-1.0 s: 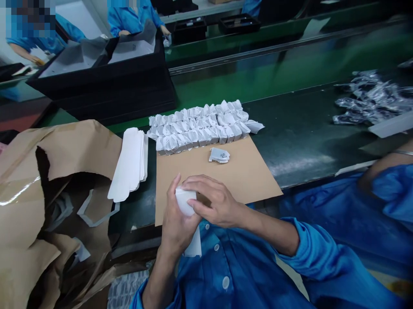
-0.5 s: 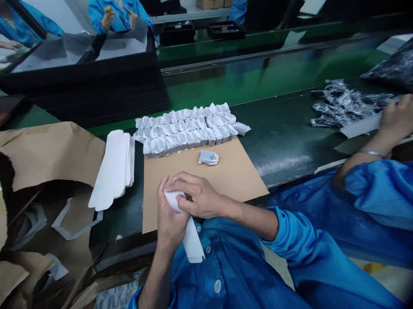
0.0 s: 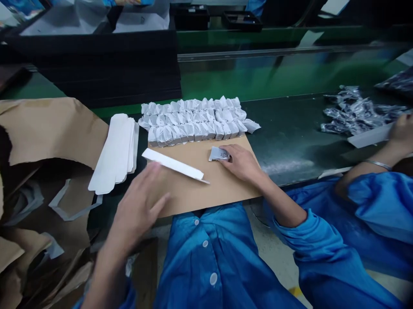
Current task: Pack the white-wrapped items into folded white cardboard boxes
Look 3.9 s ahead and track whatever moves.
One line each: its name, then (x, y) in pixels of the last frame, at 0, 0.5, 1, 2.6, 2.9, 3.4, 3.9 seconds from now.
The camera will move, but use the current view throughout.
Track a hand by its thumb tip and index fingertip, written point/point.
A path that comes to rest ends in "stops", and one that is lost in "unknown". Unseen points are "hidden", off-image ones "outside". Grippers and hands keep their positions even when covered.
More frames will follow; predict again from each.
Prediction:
white cardboard box: (174, 166) (180, 173) (190, 192) (273, 149) stops
white-wrapped item: (219, 154) (238, 159) (221, 186) hidden hidden hidden hidden
white cardboard box: hidden hidden hidden (119, 143) (125, 134) (198, 181) (196, 143)
left hand: (171, 190)/(161, 160) (174, 177)/(182, 164) (182, 198)/(188, 182) (119, 154)/(98, 143) (122, 158)/(107, 147) (154, 171)/(137, 145) unknown
right hand: (222, 159)/(219, 149) (239, 168)/(237, 154) (226, 190)/(213, 180) unknown

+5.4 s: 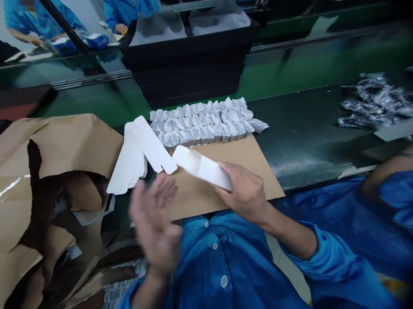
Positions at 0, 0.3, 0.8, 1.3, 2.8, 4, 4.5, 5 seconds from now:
white cardboard box: (206, 170) (194, 199) (209, 215) (205, 221) (209, 205) (209, 183) (199, 193) (195, 197)
white-wrapped item: hidden hidden hidden hidden (255, 128) (265, 145) (229, 170) hidden
left hand: (176, 207)/(147, 173) (208, 187)/(184, 164) (212, 203)/(205, 187) (213, 200)/(186, 165) (202, 183)/(175, 161) (206, 186)/(204, 167) (207, 194)/(200, 173) (209, 197)/(206, 178)
right hand: (213, 187)/(212, 168) (200, 216)/(198, 178) (217, 160)/(214, 172) (202, 189)/(201, 188) (217, 208)/(208, 173) (268, 140)/(273, 130) (240, 181)/(238, 172) (227, 201)/(219, 182)

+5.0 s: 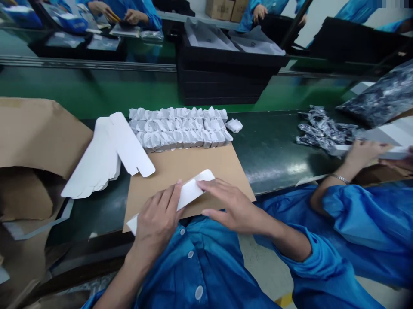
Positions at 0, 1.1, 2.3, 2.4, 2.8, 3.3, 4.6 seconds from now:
white cardboard box: (172, 201) (257, 159) hidden hidden hidden hidden hidden
white cardboard box: (132, 144) (159, 177) (190, 209) (195, 209) (201, 206) (187, 160) (167, 218)
left hand: (187, 202)/(184, 182) (146, 208)/(145, 190) (158, 219)/(166, 214) (160, 220)/(169, 210) (163, 215)/(174, 205) (132, 216)/(86, 174) (180, 202)/(163, 182)
right hand: (204, 204)/(197, 186) (162, 202)/(154, 160) (182, 233)/(169, 191) (184, 230)/(171, 194) (191, 220)/(177, 195) (192, 181)/(197, 164) (165, 189)/(169, 181)

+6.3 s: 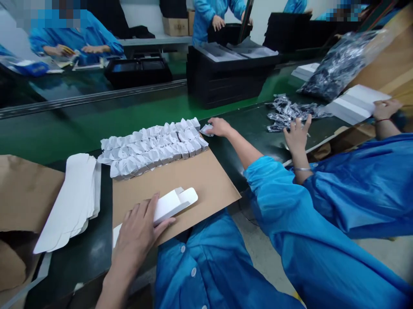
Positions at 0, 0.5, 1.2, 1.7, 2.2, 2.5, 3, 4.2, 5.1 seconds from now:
white cardboard box: (157, 213) (134, 208) (133, 226) (124, 230) (237, 154) (224, 157) (224, 157) hidden hidden
white-wrapped item: (207, 130) (198, 174) (179, 200) hidden hidden hidden hidden hidden hidden
white cardboard box: hidden hidden hidden hidden (72, 188) (103, 183) (156, 213) (164, 184) (149, 233)
left hand: (171, 217)/(157, 194) (157, 211)/(142, 193) (160, 219)/(146, 202) (169, 215)/(155, 197) (72, 195)/(42, 189) (114, 204)/(110, 202) (120, 220)/(125, 212) (129, 240)/(102, 204) (164, 223)/(149, 206)
right hand: (208, 129)/(209, 122) (198, 161)/(201, 163) (181, 204)/(168, 201) (168, 207)/(159, 189) (223, 130)/(228, 132) (154, 184)/(153, 166) (164, 221)/(147, 194) (174, 203)/(168, 183) (162, 176)/(162, 186)

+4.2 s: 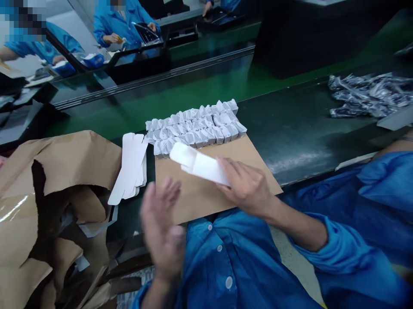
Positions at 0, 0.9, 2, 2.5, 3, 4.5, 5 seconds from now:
white cardboard box: (203, 167) (192, 207) (191, 219) (189, 199) (195, 191) (186, 194) (191, 199)
white-wrapped item: (241, 128) (241, 128) (241, 128) (241, 128) (241, 128) (220, 178) hidden
left hand: (179, 210)/(155, 176) (203, 203)/(191, 184) (202, 203)/(178, 173) (193, 184)/(161, 170) (202, 196)/(202, 179) (195, 194)/(189, 174) (206, 194)/(200, 175)
right hand: (213, 186)/(208, 166) (208, 158)/(205, 168) (190, 202)/(180, 192) (203, 227)/(199, 182) (227, 155)/(222, 153) (222, 187)/(213, 177) (216, 187)/(203, 174)

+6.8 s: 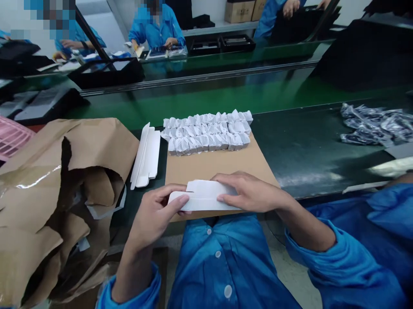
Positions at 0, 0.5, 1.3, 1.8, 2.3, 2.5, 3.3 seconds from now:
white cardboard box: (208, 197) (230, 210) (205, 179) (208, 209) (210, 214) (211, 212) (215, 224)
left hand: (188, 195)/(186, 188) (201, 211)/(208, 198) (216, 199)/(174, 171) (220, 206)/(204, 184) (218, 208)/(208, 188) (219, 206)/(202, 181) (222, 215)/(207, 179)
right hand: (216, 199)/(211, 189) (225, 222)/(212, 193) (225, 197)/(226, 176) (217, 196)/(208, 188) (217, 180)/(219, 180) (212, 191)/(213, 184) (222, 215)/(212, 203)

